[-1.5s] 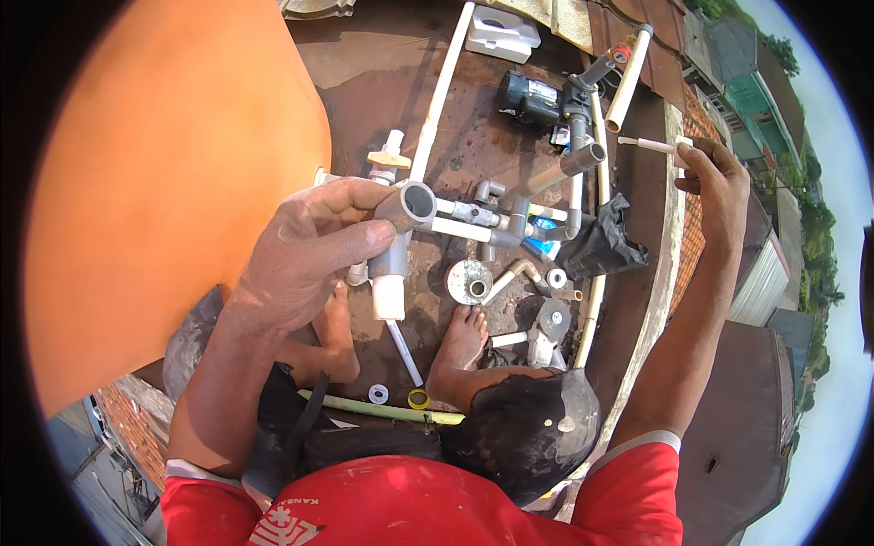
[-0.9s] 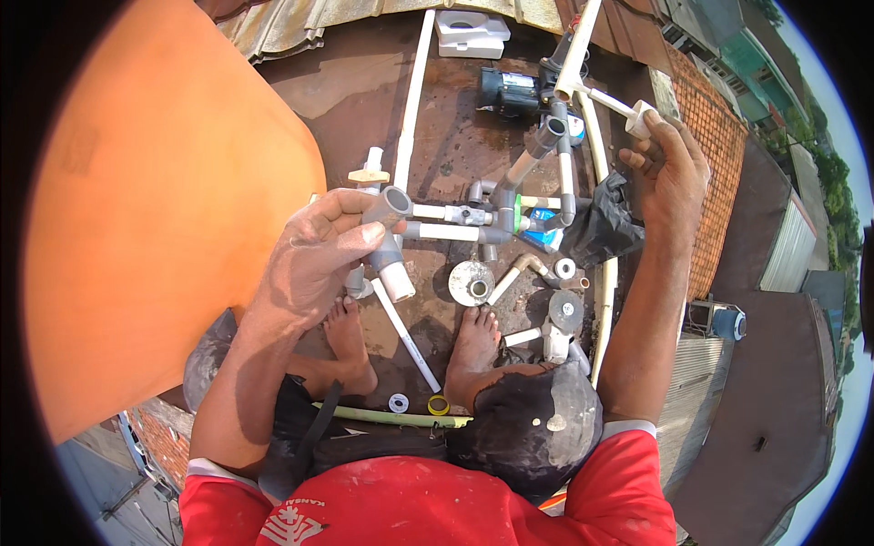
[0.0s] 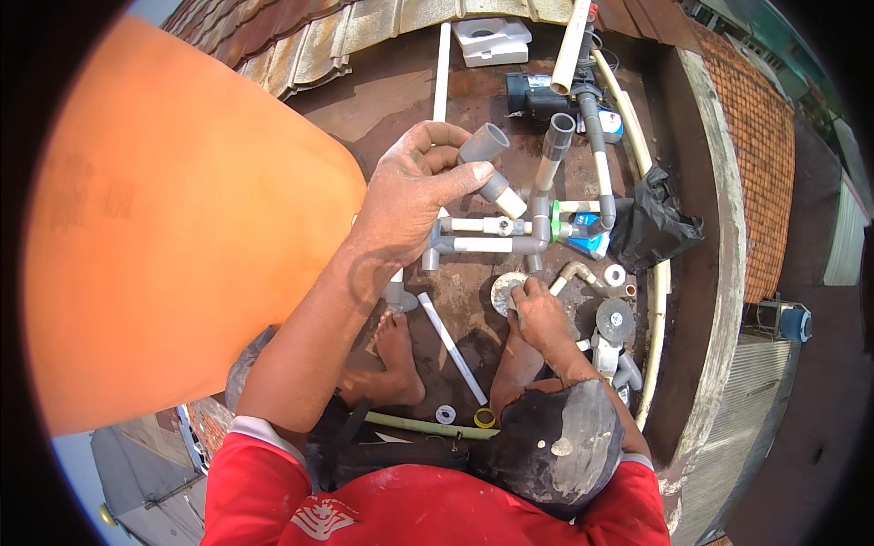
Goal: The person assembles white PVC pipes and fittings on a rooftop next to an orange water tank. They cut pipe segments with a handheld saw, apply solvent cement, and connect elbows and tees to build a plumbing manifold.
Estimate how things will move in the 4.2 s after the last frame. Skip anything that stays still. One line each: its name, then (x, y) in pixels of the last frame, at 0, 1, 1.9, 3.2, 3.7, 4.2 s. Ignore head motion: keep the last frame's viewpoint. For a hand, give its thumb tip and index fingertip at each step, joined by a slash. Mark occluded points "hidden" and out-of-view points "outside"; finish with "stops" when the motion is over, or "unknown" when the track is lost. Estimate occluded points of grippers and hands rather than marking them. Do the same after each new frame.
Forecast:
grey PVC elbow with white pipe stub: (483, 167) (554, 83) (538, 98) (556, 92) (545, 82) (550, 93)
white PVC pipe with grey end elbow: (572, 44) (572, 44) (548, 37) (562, 45) (562, 45) (583, 22)
left hand: (483, 169)/(471, 144) (565, 98)/(543, 68) (554, 104)/(531, 100) (572, 105)/(535, 96) (566, 87)/(517, 105) (564, 108)/(525, 107)
right hand: (515, 315)/(519, 299) (592, 41)/(570, 53) (574, 4)/(540, 11) (555, 120)/(516, 142) (557, 116)/(516, 137) (572, 20)/(537, 31)

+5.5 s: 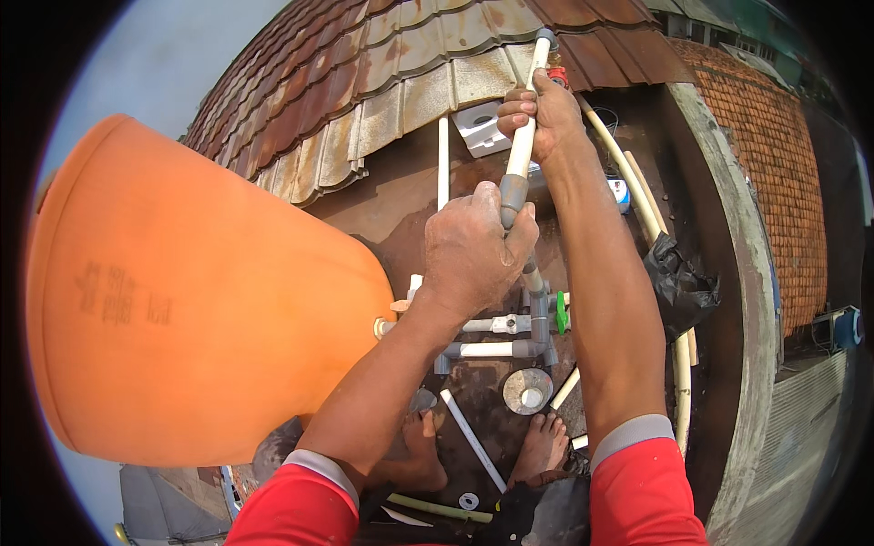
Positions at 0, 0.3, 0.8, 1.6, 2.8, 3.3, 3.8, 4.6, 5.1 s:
white PVC pipe with grey end elbow: (530, 104) (528, 104) (523, 108) (518, 136) (527, 102) stops
left hand: (524, 207)/(493, 212) (519, 189)/(497, 202) (482, 184)/(495, 204) (504, 162)/(513, 180) (472, 370)/(480, 371) (481, 388)/(479, 389) (477, 391)/(477, 397) (477, 398)/(474, 413) (470, 398)/(463, 414)
right hand: (535, 70)/(523, 85) (528, 79)/(520, 93) (522, 87)/(515, 100) (550, 219)/(507, 236) (544, 496)/(559, 493) (537, 502)/(546, 498) (514, 523)/(521, 513) (514, 529)/(531, 524) (521, 526)/(536, 512)

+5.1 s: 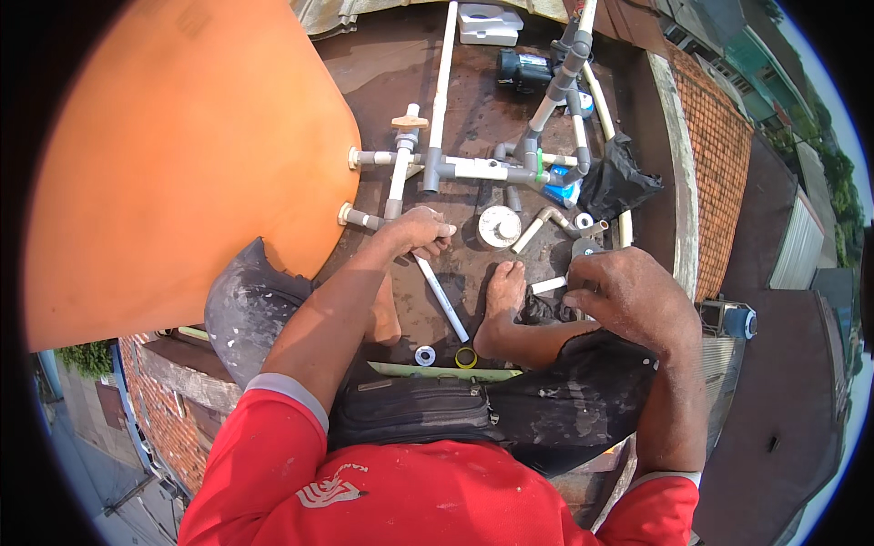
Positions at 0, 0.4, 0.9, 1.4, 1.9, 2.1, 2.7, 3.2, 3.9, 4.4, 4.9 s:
grey PVC elbow fitting: (512, 198) (512, 198) (512, 198) (512, 198) (512, 198) (512, 198) (512, 198) (512, 198) (512, 198) (512, 198) (545, 212)
thin white PVC pipe length: (441, 298) (441, 298) (441, 298) (441, 298) (453, 284) (436, 291) (442, 289) (426, 307) stops
angle grinder: (586, 254) (586, 254) (586, 254) (586, 254) (586, 254) (586, 254) (586, 254) (586, 254) (586, 254) (589, 281) (601, 294)
left hand: (452, 225)/(442, 242) (366, 111)/(331, 120) (339, 133)/(314, 145) (317, 172)/(302, 183) (345, 211)/(334, 216) (396, 328)/(388, 326) (425, 399)/(423, 388) (420, 404)/(417, 393) (426, 351)/(418, 347) (472, 325)/(464, 318) (536, 218)/(537, 207)
right hand: (575, 296)/(582, 284) (581, 163)/(576, 156) (555, 178)/(548, 155) (476, 273)/(490, 273) (454, 327)/(464, 322) (439, 333)/(444, 328) (436, 336)/(443, 341) (447, 331)/(456, 335) (622, 307)/(626, 307) (564, 311)/(571, 308) (491, 285)/(496, 272)

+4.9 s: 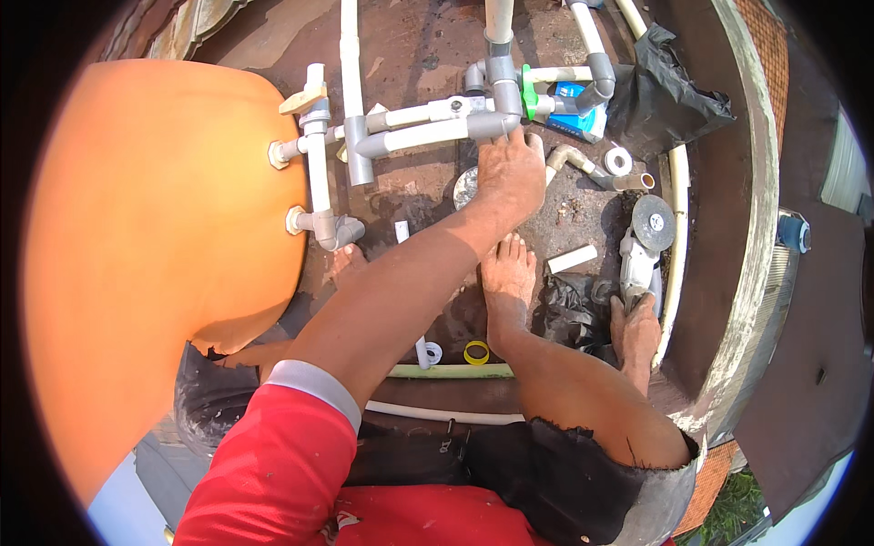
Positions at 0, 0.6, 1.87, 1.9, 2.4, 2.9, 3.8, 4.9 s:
solvent cement cap with applicator: (485, 201) (485, 201) (485, 201) (485, 201) (485, 201) (485, 201) (485, 201) (524, 190)
grey PVC elbow fitting: (538, 166) (629, 242) (307, 330) (308, 325) (332, 292) (346, 330) (363, 299) (415, 230)
left hand: (535, 166)/(534, 148) (600, 214)/(616, 198) (308, 292)/(311, 297) (305, 281)/(307, 286) (349, 298)/(342, 264) (364, 344)/(362, 307) (380, 317)/(371, 291) (432, 237)/(428, 212)
right hand: (497, 254)/(501, 237) (633, 280)/(652, 202) (306, 335)/(352, 312) (315, 339)/(357, 317) (347, 327)/(359, 289) (371, 342)/(354, 316) (508, 222)/(535, 216) (532, 182)/(544, 169)

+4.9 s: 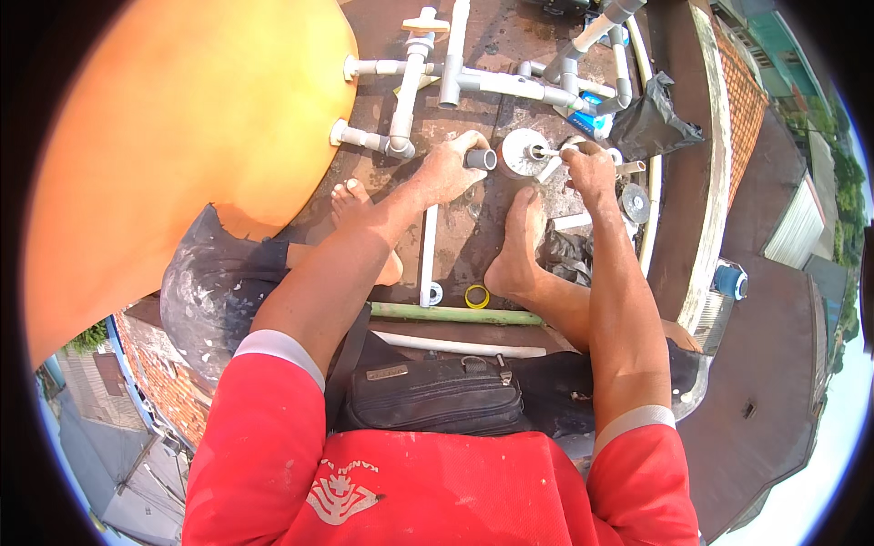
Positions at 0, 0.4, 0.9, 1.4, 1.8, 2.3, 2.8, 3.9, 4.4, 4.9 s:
solvent cement cap with applicator: (568, 153) (568, 130) (557, 115) (573, 113) (560, 144) (539, 152) (564, 136) (556, 149) (532, 151) (532, 151)
grey PVC elbow fitting: (478, 160) (489, 126) (495, 121) (489, 115) (483, 119) (474, 151) (494, 137) (475, 159) (487, 177) (501, 178)
short white PVC pipe piece: (572, 221) (572, 221) (572, 221) (572, 221) (572, 221) (572, 221) (572, 221) (572, 221) (561, 224) (535, 196)
left hand: (484, 171)/(486, 151) (491, 140)/(495, 118) (494, 135)/(499, 108) (490, 129)/(495, 106) (483, 133)/(484, 109) (473, 160)/(467, 143) (492, 147)/(493, 130) (485, 177)/(470, 153) (497, 192)/(491, 167) (530, 190)/(521, 188)
right hand: (568, 152)/(572, 148) (568, 131)/(564, 126) (549, 129)/(549, 95) (567, 124)/(577, 103) (552, 153)/(560, 132) (538, 152)/(547, 142) (565, 130)/(558, 130) (547, 154)/(557, 135) (573, 213)/(568, 224) (544, 204)/(541, 204)

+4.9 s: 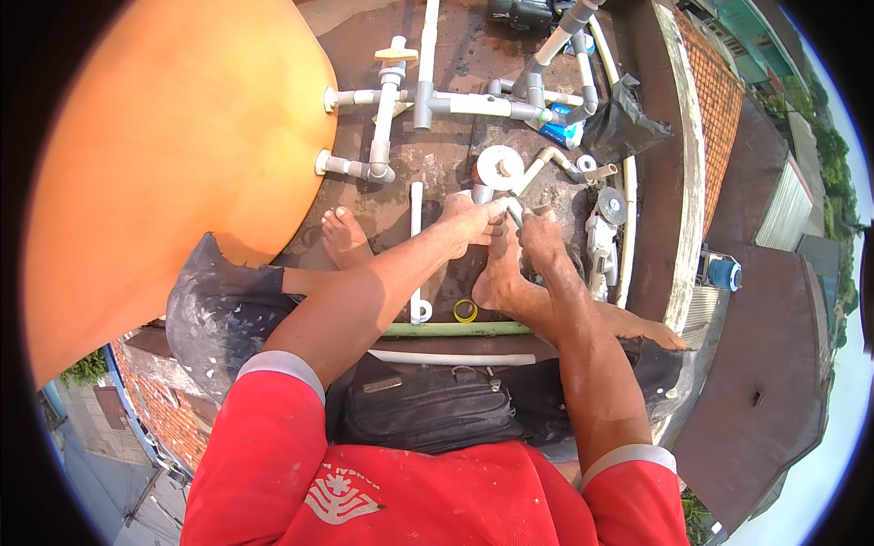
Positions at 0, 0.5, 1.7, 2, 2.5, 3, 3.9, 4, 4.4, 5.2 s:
solvent cement cap with applicator: (507, 168) (514, 170) (537, 139) (542, 143) (543, 153) (538, 157) (522, 167) (516, 168) (513, 171) (493, 189)
grey PVC elbow fitting: (481, 195) (452, 183) (466, 162) (466, 164) (445, 155) (446, 159) (442, 157) (448, 158) (457, 123) (400, 101)
short white PVC pipe piece: (515, 210) (472, 190) (488, 167) (489, 168) (477, 163) (485, 161) (481, 161) (487, 164) (485, 113) (402, 104)
left hand: (509, 205)/(500, 203) (469, 197)/(461, 186) (475, 173)/(462, 148) (478, 175)/(468, 157) (471, 166)/(464, 164) (473, 163)/(478, 163) (471, 166)/(464, 166) (476, 168)/(468, 168) (480, 132)/(470, 121) (392, 131)/(397, 97)
right hand: (524, 217)/(522, 218) (506, 167)/(530, 163) (534, 138)/(545, 140) (541, 137)/(546, 147) (550, 142)/(540, 149) (544, 144)/(535, 153) (516, 167)/(532, 156) (510, 170)/(526, 155) (497, 131)/(486, 131) (467, 112)/(487, 99)

